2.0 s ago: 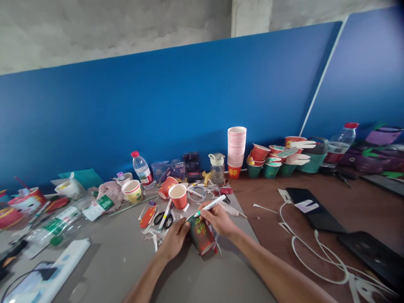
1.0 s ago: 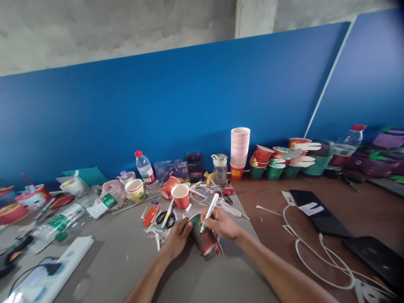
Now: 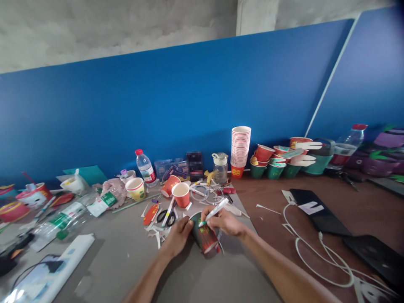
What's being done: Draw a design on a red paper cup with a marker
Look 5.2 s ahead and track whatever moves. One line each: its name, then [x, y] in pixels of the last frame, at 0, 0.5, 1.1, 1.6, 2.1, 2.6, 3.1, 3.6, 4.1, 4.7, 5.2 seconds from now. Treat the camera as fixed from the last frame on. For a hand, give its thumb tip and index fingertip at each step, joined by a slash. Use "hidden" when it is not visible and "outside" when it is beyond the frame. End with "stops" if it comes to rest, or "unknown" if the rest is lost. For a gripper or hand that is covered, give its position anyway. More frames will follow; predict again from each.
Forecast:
right hand: [208, 224]/[204, 223] [203, 217]/[205, 229] [203, 214]/[204, 225] [201, 217]/[204, 226] [201, 214]/[203, 226] [201, 214]/[202, 225] [201, 211]/[202, 222] [203, 216]/[209, 229] [207, 209]/[210, 221] [208, 218]/[212, 230] [207, 213]/[210, 224]

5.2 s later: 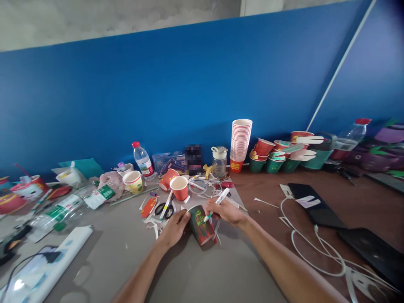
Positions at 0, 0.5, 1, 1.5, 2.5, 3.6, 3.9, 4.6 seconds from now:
white marker with green tip: [218, 203] [216, 203] [216, 207] [218, 200] [215, 205] [210, 203] [207, 205] [205, 208]
right hand: [205, 206]/[207, 216] [204, 205]/[206, 215] [203, 210]/[207, 219] [206, 200]/[207, 209] [201, 205]/[203, 216] [198, 210]/[204, 217] [197, 213]/[201, 219] [197, 214]/[202, 221]

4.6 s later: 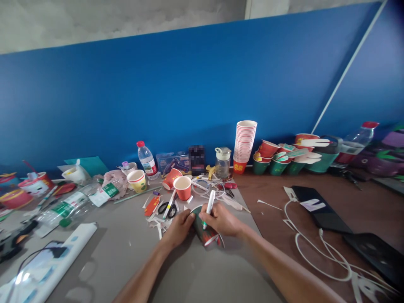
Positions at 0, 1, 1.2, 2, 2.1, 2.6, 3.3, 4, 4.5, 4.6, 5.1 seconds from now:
white marker with green tip: [209, 208] [206, 213] [206, 212] [207, 212] [207, 213] [209, 209] [208, 211] [211, 208] [220, 198] [219, 199] [218, 201]
left hand: [195, 213]/[192, 224] [194, 213]/[192, 223] [194, 214]/[192, 224] [195, 214]/[192, 224] [195, 213]/[193, 223] [195, 214]/[192, 224] [195, 213]/[193, 224] [195, 212]/[193, 223] [193, 211]/[192, 223] [192, 210]/[194, 222] [192, 211]/[197, 211]
right hand: [201, 214]/[205, 221] [202, 223]/[207, 228] [201, 222]/[205, 229] [201, 222]/[205, 230] [202, 223]/[206, 230] [204, 219]/[208, 225] [201, 218]/[204, 225] [202, 217]/[205, 223] [210, 200]/[211, 208] [210, 202]/[211, 209] [210, 203]/[210, 211]

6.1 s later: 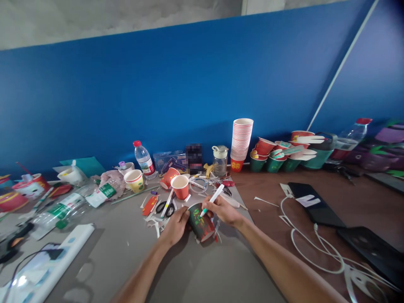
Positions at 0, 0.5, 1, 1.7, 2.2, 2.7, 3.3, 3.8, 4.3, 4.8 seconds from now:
white marker with green tip: [213, 199] [215, 197] [213, 201] [215, 200] [213, 205] [214, 200] [214, 207] [213, 208] [213, 206] [213, 210]
right hand: [203, 203]/[204, 209] [204, 201]/[203, 204] [202, 205]/[202, 209] [206, 202]/[207, 209] [205, 212]/[209, 219] [207, 205]/[207, 211] [208, 212]/[210, 217] [207, 217]/[208, 219] [206, 215]/[208, 218] [205, 222]/[208, 224]

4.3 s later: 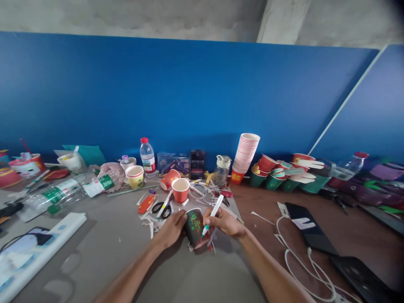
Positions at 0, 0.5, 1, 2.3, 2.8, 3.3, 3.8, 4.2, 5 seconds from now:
white marker with green tip: [213, 214] [212, 218] [212, 216] [212, 215] [214, 209] [208, 216] [212, 211] [212, 213] [206, 221]
right hand: [206, 221]/[206, 225] [204, 228]/[205, 231] [204, 225]/[205, 228] [203, 223]/[204, 227] [201, 218]/[204, 221] [199, 223]/[200, 227] [200, 219]/[201, 224] [201, 223]/[203, 228] [201, 233]/[201, 238]

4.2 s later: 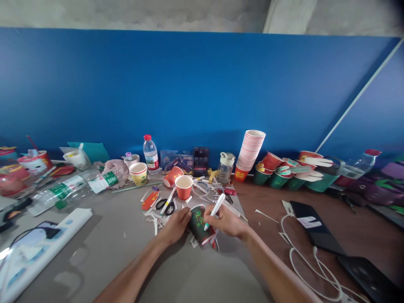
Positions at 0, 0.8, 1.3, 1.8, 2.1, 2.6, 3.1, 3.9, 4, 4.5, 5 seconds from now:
white marker with green tip: [215, 210] [209, 218] [214, 215] [222, 202] [221, 202] [220, 201] [219, 201] [222, 201] [220, 202] stops
right hand: [204, 220]/[207, 225] [204, 230]/[205, 235] [207, 226]/[208, 230] [210, 207]/[212, 212] [212, 204]/[210, 208] [211, 201]/[209, 205] [210, 200]/[207, 205] [212, 199]/[210, 207] [211, 199]/[209, 207] [212, 199]/[209, 207] [210, 203]/[206, 209]

